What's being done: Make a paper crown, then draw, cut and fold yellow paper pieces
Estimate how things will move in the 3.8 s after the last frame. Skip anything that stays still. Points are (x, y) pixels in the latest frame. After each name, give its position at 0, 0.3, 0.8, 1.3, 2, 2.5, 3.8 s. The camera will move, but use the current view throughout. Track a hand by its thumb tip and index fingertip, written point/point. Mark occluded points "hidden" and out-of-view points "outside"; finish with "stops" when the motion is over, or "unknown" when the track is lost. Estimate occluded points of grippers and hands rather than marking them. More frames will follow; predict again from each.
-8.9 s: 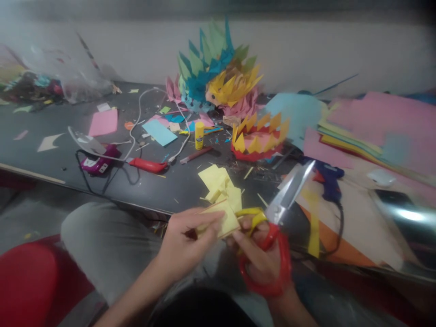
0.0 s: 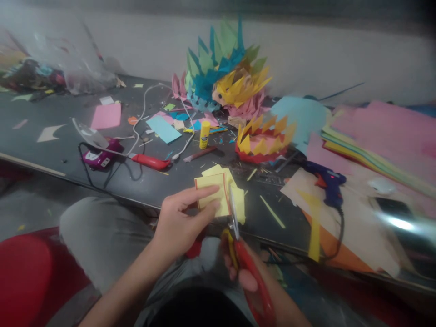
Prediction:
red and yellow scissors: (239, 243) (237, 242) (237, 239) (238, 236) (238, 241) (237, 239) (301, 196)
stack of yellow paper squares: (213, 195) (213, 195) (213, 197) (216, 201) (216, 202) (215, 203) (157, 176)
left hand: (215, 203)/(218, 189) (215, 203)/(216, 188) (217, 204)/(217, 190) (219, 209)/(222, 196) (219, 209)/(222, 196) (219, 211)/(221, 197) (158, 174)/(158, 166)
right hand: (238, 259)/(222, 250) (235, 232)/(225, 259) unknown

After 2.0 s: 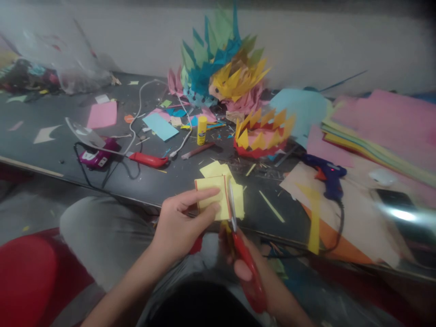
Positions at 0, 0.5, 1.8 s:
red and yellow scissors: (237, 236) (236, 234) (300, 190)
stack of yellow paper squares: (213, 198) (213, 199) (155, 174)
left hand: (216, 205)/(219, 192) (217, 207)/(219, 193) (156, 172)/(155, 164)
right hand: (228, 253)/(221, 238) (232, 228)/(221, 249) (287, 198)/(300, 184)

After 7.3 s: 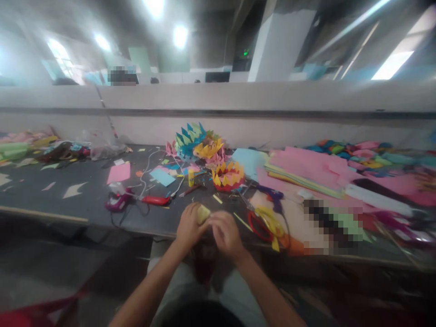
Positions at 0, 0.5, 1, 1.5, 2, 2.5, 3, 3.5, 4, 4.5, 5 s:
left hand: (209, 216)/(205, 205) (206, 216)/(205, 208) (204, 214)/(203, 207) (197, 208)/(198, 206) (208, 218)/(207, 211) (206, 213)/(204, 214) (205, 213)/(204, 215) (205, 217)/(205, 215) (206, 218)/(204, 216) (207, 220)/(204, 215) (204, 218)/(202, 216)

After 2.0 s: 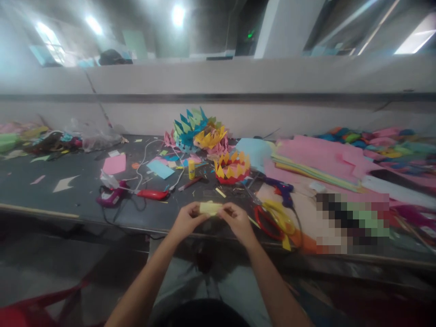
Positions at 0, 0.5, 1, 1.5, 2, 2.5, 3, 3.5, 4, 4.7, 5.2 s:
left hand: (210, 215)/(209, 207) (207, 210)/(206, 210) (206, 209)/(206, 211) (207, 213)/(206, 210) (208, 215)/(206, 212) (209, 217)/(206, 210) (205, 214)/(203, 212) (209, 206)/(211, 210) (208, 207)/(209, 210) (211, 215)/(211, 217) (211, 213)/(211, 214)
right hand: (218, 210)/(220, 212) (217, 209)/(216, 206) (217, 208)/(214, 208) (217, 208)/(214, 208) (212, 214)/(213, 209) (210, 215)/(217, 208) (213, 213)/(214, 209) (217, 203)/(214, 206) (216, 205)/(213, 206) (213, 212)/(210, 212) (214, 209)/(222, 202)

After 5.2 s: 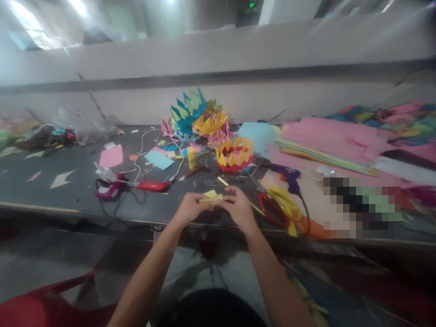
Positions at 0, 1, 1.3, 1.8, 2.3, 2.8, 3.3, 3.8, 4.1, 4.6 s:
small yellow paper piece: (211, 200) (210, 211) (212, 214) (219, 215) (219, 212) (216, 208) (220, 198) (221, 204) (224, 208) (225, 208)
left hand: (214, 202)/(214, 203) (211, 211)/(213, 214) (215, 216)/(216, 216) (207, 213)/(210, 215) (216, 215)/(219, 218) (210, 210)/(212, 213) (214, 202)/(216, 201) (223, 208)/(221, 203) (227, 214)/(225, 209) (225, 217)/(223, 206)
right hand: (217, 198)/(225, 191) (219, 212)/(215, 215) (221, 214)/(219, 220) (227, 215)/(224, 222) (227, 211)/(222, 214) (241, 203)/(237, 206) unknown

